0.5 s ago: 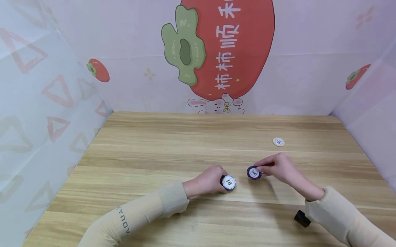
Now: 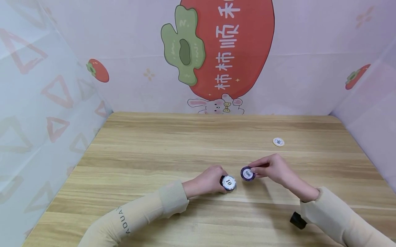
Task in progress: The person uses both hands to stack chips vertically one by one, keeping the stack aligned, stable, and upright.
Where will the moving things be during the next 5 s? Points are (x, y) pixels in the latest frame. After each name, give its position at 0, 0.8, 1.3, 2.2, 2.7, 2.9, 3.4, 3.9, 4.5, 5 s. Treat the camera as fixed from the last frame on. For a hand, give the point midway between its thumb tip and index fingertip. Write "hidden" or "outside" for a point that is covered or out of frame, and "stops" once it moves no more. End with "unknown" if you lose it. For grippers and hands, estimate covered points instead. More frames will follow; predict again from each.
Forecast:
purple poker chip: (247, 174) (237, 179) (231, 180) stops
right hand: (248, 170) (237, 175) (232, 177) (231, 177) (246, 164) (254, 155) (264, 145) (272, 142) (276, 140) (277, 139)

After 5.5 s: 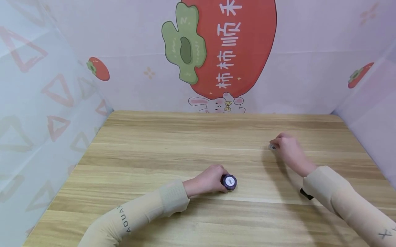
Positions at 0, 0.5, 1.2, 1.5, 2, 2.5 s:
white poker chip: (273, 147) (264, 154) (252, 163) (247, 165) (239, 172) (235, 178)
right hand: (272, 145) (263, 151) (251, 158) (247, 161) (239, 168) (234, 173)

